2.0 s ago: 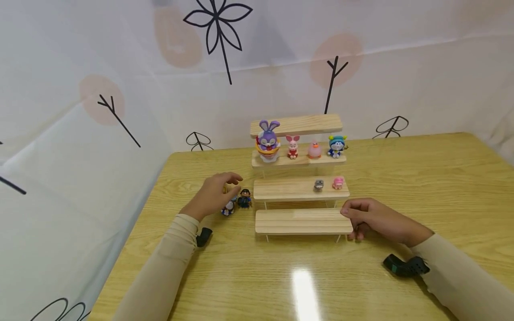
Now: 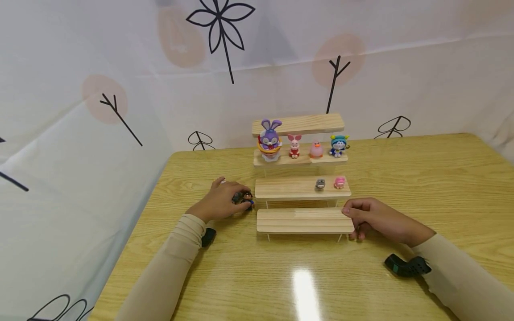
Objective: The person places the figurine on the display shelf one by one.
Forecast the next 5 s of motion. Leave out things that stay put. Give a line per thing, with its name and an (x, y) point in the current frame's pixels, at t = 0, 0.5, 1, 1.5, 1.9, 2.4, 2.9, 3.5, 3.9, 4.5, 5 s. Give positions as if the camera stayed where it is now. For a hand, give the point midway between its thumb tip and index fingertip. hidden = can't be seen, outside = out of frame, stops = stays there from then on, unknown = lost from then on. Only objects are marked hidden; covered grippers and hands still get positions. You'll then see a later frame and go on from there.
toy person with black cap and blue sleeves: (248, 200) (248, 199) (244, 191) (241, 180) (245, 180) (259, 183) (281, 181) (292, 181) stops
left hand: (258, 198) (258, 196) (256, 189) (251, 178) (255, 178) (271, 181) (294, 180) (305, 180) (308, 181) (301, 178) (278, 179)

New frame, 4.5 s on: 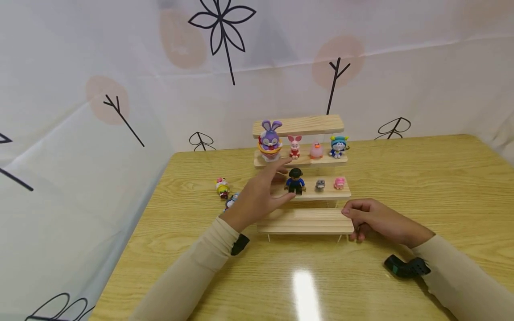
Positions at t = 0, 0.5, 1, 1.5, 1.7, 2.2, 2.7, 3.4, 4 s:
left hand: (301, 178) (278, 179) (248, 176) (244, 181) (245, 183) (246, 190) (248, 195) (249, 198) (249, 191)

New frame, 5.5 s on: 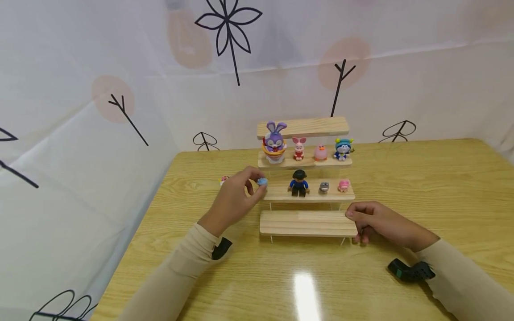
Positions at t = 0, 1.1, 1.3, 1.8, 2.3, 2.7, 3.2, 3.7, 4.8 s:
tiny light blue figurine: (262, 182) (271, 184) stops
left hand: (273, 183) (282, 185) (282, 186) (282, 185) (282, 185) (274, 176) (249, 165) (237, 170) (237, 181)

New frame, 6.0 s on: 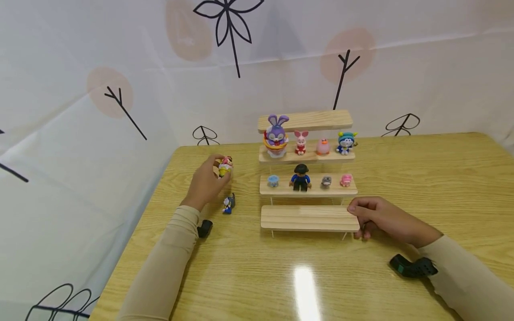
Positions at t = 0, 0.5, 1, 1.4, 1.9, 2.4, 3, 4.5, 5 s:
pink bear ice cream figurine: (224, 166) (224, 152) (231, 148) (245, 153) (278, 170) (307, 190) (324, 202) (321, 210) (321, 210)
left hand: (235, 166) (232, 152) (237, 149) (249, 155) (283, 173) (313, 191) (330, 205) (331, 214) (331, 214)

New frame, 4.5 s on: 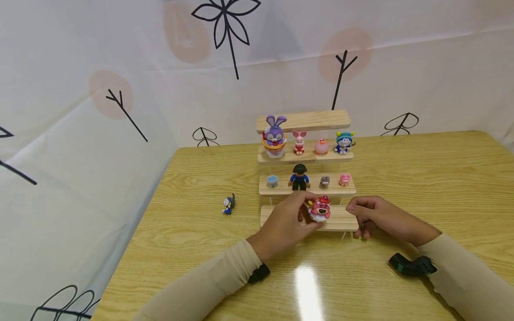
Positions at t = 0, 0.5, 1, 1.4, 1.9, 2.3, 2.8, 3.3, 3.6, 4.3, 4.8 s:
blue and white figurine with dark hat: (229, 205) (229, 205) (229, 205) (229, 205) (229, 205) (231, 205) (234, 207) (236, 208) (238, 207) (239, 193) (248, 192)
left hand: (329, 213) (330, 214) (307, 211) (275, 194) (243, 188) (241, 197) (244, 201) (246, 200) (249, 201) (250, 189) (259, 189)

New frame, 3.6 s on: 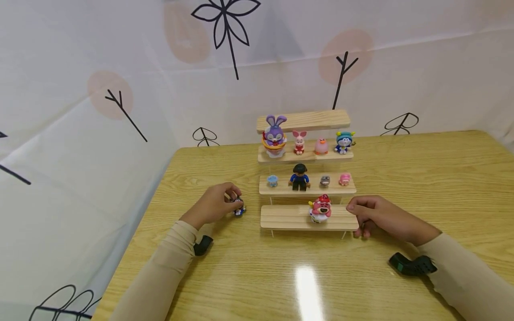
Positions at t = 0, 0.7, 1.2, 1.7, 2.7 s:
blue and white figurine with dark hat: (239, 207) (239, 193) (248, 192) (277, 205) (286, 211)
left hand: (249, 201) (250, 189) (260, 189) (289, 203) (301, 212)

